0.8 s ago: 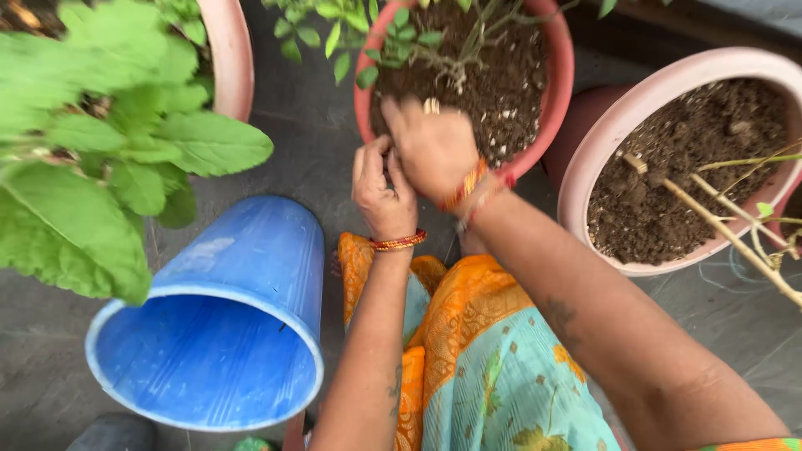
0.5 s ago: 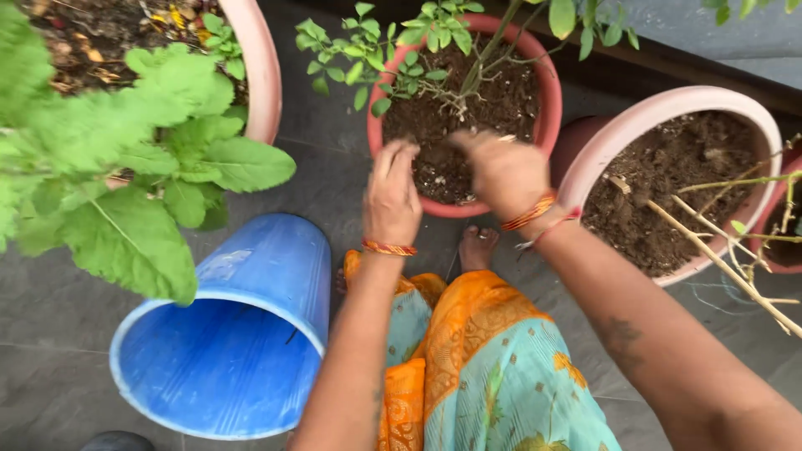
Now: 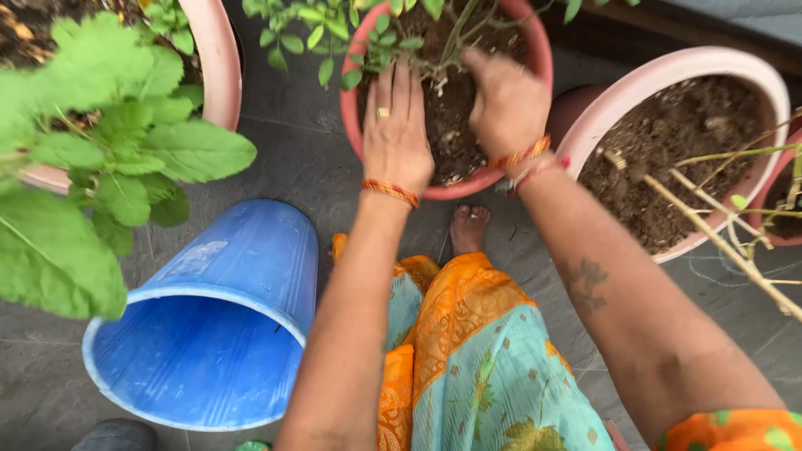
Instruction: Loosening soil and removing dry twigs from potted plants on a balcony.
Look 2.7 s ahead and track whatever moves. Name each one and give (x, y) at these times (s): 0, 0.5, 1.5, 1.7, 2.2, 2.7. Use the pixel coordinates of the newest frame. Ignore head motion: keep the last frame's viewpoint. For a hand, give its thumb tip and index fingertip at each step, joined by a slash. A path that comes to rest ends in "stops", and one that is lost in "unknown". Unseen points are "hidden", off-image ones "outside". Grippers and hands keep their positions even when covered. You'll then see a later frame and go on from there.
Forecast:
small metal fork: hidden hidden (492, 62) (492, 62) (485, 69) (534, 42)
left hand: (414, 127)/(411, 73) (409, 107)/(395, 42) (453, 178)/(453, 137) (439, 139)/(448, 107) (418, 142)/(416, 122) (446, 108)/(445, 95)
right hand: (488, 82)/(469, 60) (482, 20)/(481, 15) (478, 180)/(500, 130) (472, 152)/(499, 101) (500, 74)/(505, 65) (477, 99)/(486, 84)

